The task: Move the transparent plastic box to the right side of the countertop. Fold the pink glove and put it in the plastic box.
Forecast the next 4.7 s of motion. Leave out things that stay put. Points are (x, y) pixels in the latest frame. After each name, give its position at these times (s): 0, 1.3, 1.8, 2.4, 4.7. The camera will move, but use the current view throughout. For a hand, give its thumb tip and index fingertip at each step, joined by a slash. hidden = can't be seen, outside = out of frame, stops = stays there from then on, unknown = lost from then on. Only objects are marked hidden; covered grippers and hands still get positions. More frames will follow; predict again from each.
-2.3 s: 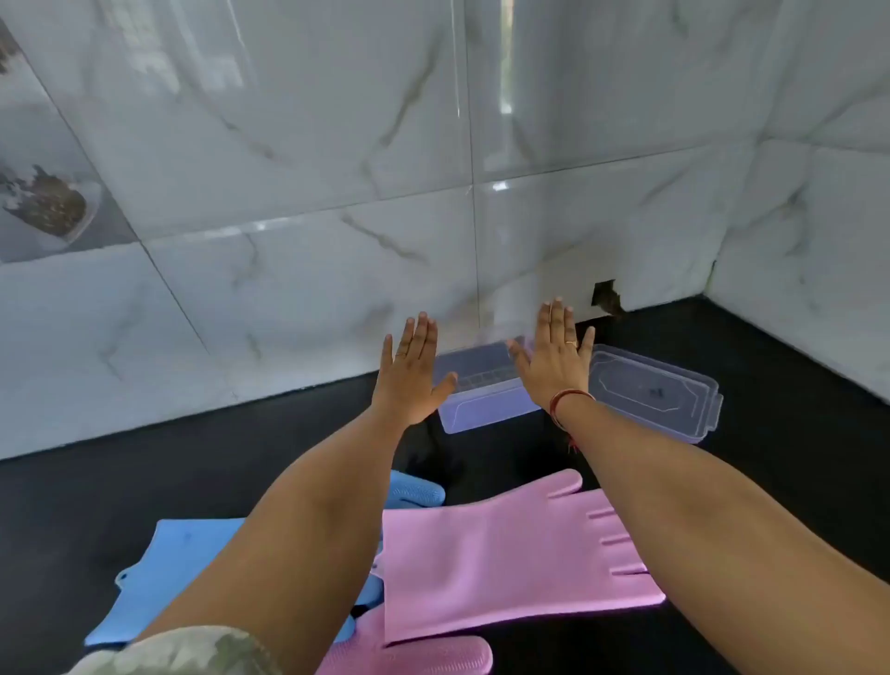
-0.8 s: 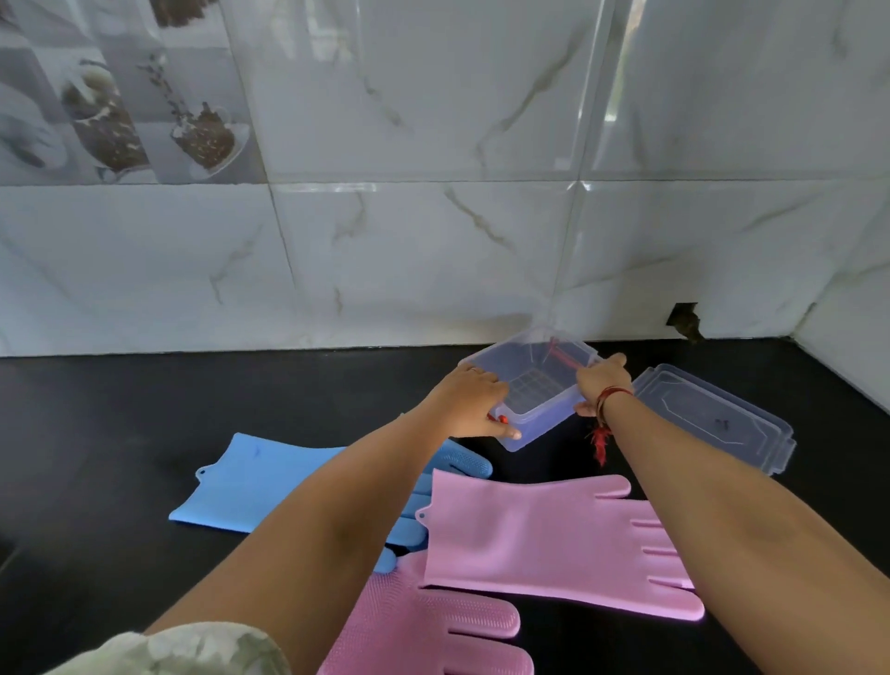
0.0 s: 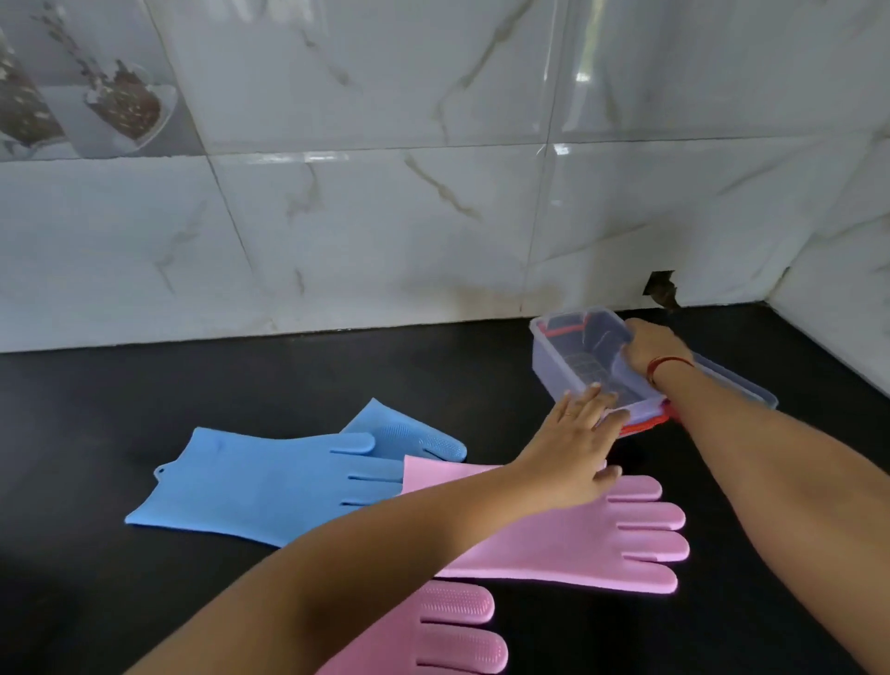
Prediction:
transparent plastic box: (598, 370) (623, 388) stops
pink rubber glove: (556, 536) (491, 487) (384, 388) (525, 555) (450, 644)
pink rubber glove: (417, 633) (417, 633) (417, 633) (417, 633) (455, 434)
blue rubber glove: (267, 484) (215, 436) (200, 451) stops
left hand: (617, 465)/(624, 407) (294, 390)/(275, 398) (358, 355)/(380, 391) (477, 519)/(494, 483) (465, 560)/(477, 533)
right hand: (628, 343)/(628, 337) (438, 404)/(437, 404) (434, 307)/(431, 308) (544, 587)/(557, 572) (550, 332)/(485, 343)

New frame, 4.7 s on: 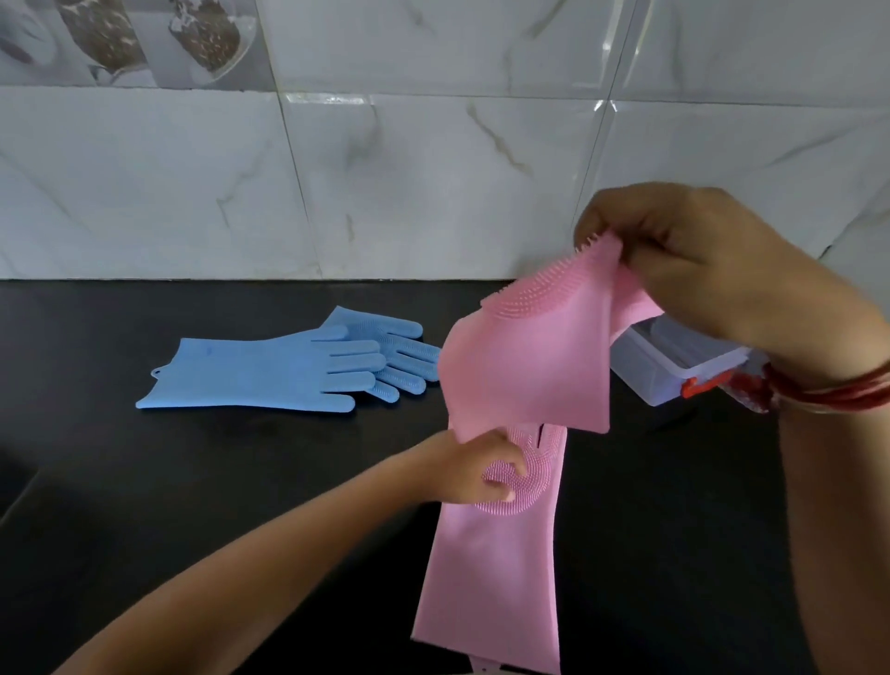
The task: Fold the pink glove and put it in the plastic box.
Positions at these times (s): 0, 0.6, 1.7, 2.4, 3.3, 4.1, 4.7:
pink rubber glove: (498, 543) (530, 580) (488, 657) (490, 518) (497, 519) (508, 470) (508, 467)
pink rubber glove: (535, 341) (464, 515) (501, 508) (490, 511) (497, 511) (507, 468) (505, 462)
left hand: (510, 479)/(519, 459) (499, 405)/(503, 399) (475, 446)/(471, 425) (450, 449)/(449, 466) (464, 432)/(445, 423) (451, 395)/(429, 375) (456, 520)/(473, 520)
right hand: (641, 244)/(575, 256) (491, 406)/(481, 368) (541, 461)/(554, 432) (532, 467)/(546, 436) (554, 454)/(563, 443) (549, 413)/(560, 398) (585, 557)/(539, 532)

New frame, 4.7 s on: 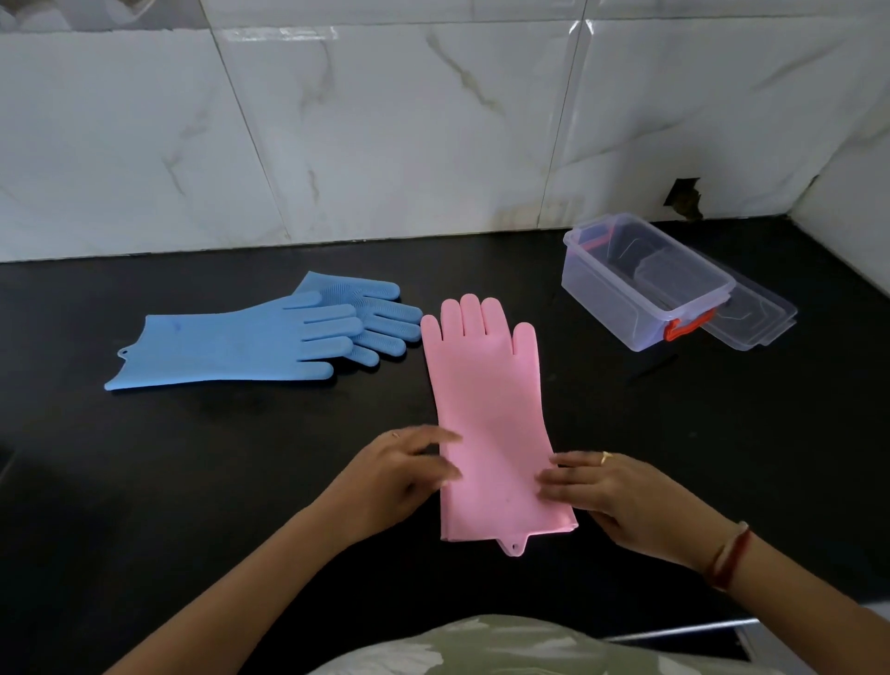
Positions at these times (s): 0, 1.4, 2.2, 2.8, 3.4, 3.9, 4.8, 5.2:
pink rubber glove: (491, 422) (484, 383) (485, 376) (489, 346) (478, 377) (485, 372) (484, 384) (525, 383)
pink rubber glove: (491, 418) (484, 380) (485, 373) (489, 344) (478, 374) (485, 370) (484, 382) (525, 381)
left hand: (441, 476)/(458, 476) (437, 391)/(428, 416) (427, 423)/(458, 378) (451, 339)/(438, 371) (464, 378)/(443, 380) (462, 369)/(433, 359) (463, 352)/(468, 357) (509, 332)/(511, 338)
right hand: (570, 502)/(525, 482) (527, 384)/(530, 399) (545, 417)/(514, 380) (528, 388)/(526, 359) (521, 375)/(523, 389) (520, 367)/(534, 373) (501, 380)/(491, 362) (536, 379)/(525, 358)

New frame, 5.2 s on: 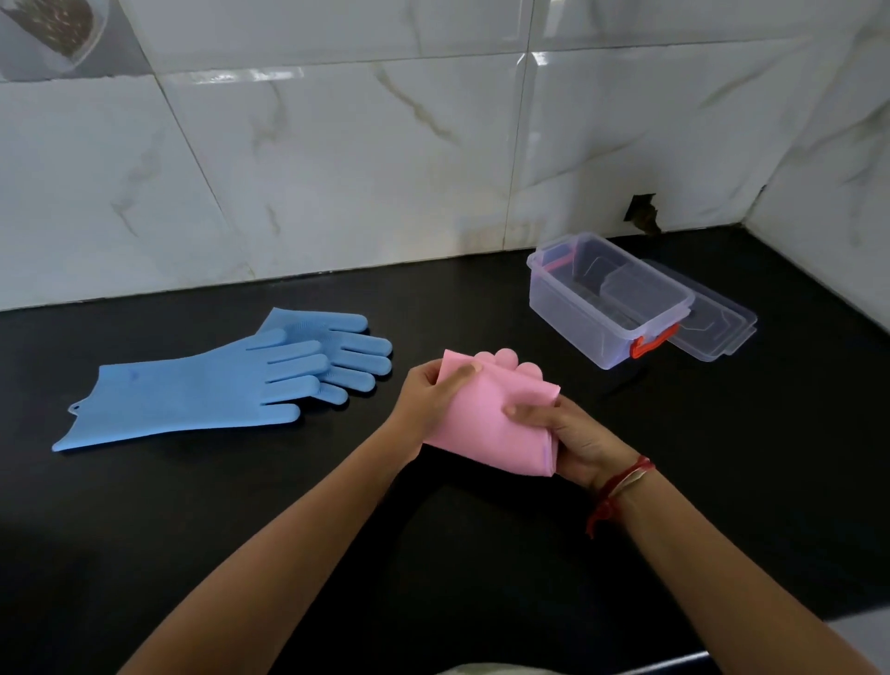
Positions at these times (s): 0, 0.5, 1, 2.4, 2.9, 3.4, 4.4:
transparent plastic box: (609, 299) (609, 299) (573, 314) (473, 400) stops
pink rubber glove: (494, 415) (589, 333) (658, 288) (484, 367) (479, 401) (480, 409) (467, 412)
pink rubber glove: (494, 412) (589, 331) (658, 285) (484, 364) (479, 398) (480, 406) (467, 409)
left hand: (475, 363)/(478, 368) (542, 272)/(551, 281) (548, 310)/(558, 311) (470, 337)/(448, 301) (468, 353)/(462, 343) (451, 386)/(469, 350) (433, 407)/(464, 366)
right hand: (504, 410)/(492, 389) (599, 347)/(600, 328) (669, 308)/(663, 291) (509, 361)/(493, 353) (492, 405)/(512, 389) (508, 358)/(499, 362) (500, 410)/(456, 372)

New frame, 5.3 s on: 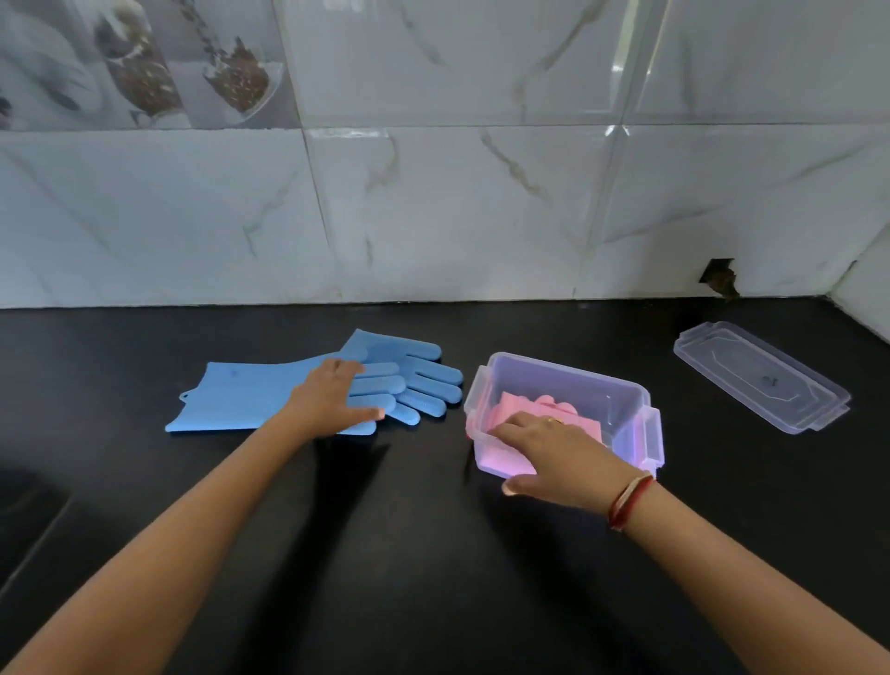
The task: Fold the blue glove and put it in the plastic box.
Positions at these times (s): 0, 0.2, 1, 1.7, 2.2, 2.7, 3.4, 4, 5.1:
blue rubber glove: (278, 395) (278, 395) (278, 395) (278, 395) (278, 395) (278, 395) (305, 402) (449, 430) (490, 483)
blue rubber glove: (407, 369) (407, 369) (380, 351) (483, 396) (477, 405) (501, 518) (497, 526) (497, 526) (530, 601)
left hand: (379, 411)/(360, 371) (391, 438)/(384, 380) (364, 274)/(367, 287) (432, 281)/(442, 282) unknown
right hand: (497, 476)/(483, 428) (516, 448)/(495, 417) (506, 394)/(505, 340) (491, 328)/(479, 333) (376, 464)/(423, 454) (477, 468)/(491, 427) (406, 459)/(421, 394) (464, 401)/(462, 295) (511, 466)/(510, 445)

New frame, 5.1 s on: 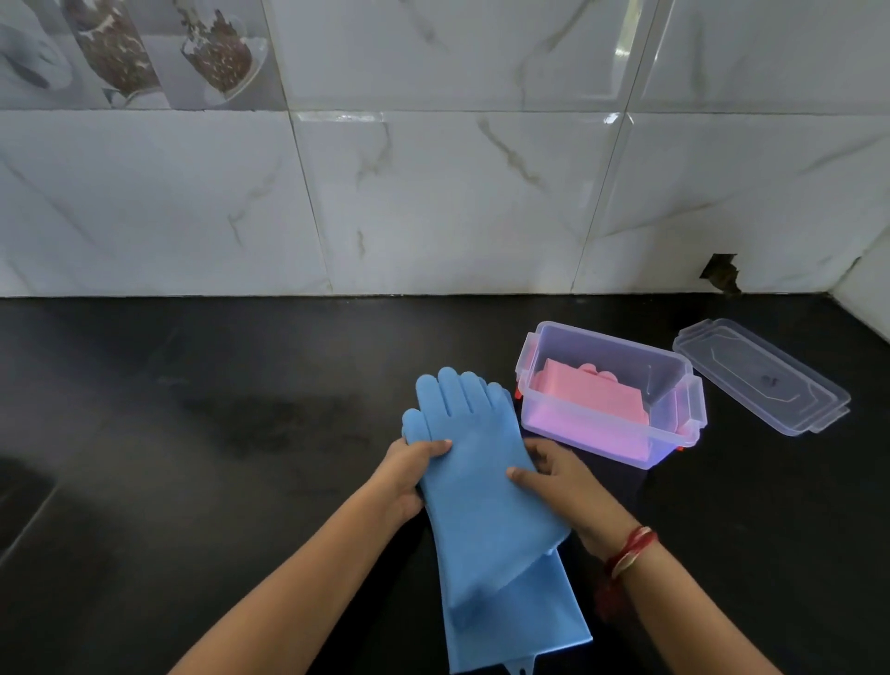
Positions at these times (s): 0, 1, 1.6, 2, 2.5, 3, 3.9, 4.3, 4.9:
blue rubber glove: (483, 487) (472, 512) (473, 509) (474, 513) (465, 512) (457, 458) (459, 464) (458, 456) (442, 461)
blue rubber glove: (521, 612) (474, 517) (474, 515) (472, 515) (464, 514) (456, 460) (458, 469) (458, 462) (443, 467)
left hand: (454, 446)/(448, 435) (443, 421)/(423, 396) (446, 413)/(403, 374) (395, 405)/(382, 394) (405, 531)/(431, 518) (421, 528)/(426, 517) (414, 477)/(389, 478) (413, 540)/(437, 452) (387, 441)/(400, 474)
right hand: (505, 471)/(504, 448) (506, 558)/(500, 478) (509, 562)/(515, 471) (523, 565)/(523, 494) (541, 560)/(504, 543) (505, 468)/(498, 479) (490, 484)/(494, 448) (510, 506)/(484, 448) (487, 475)/(474, 463)

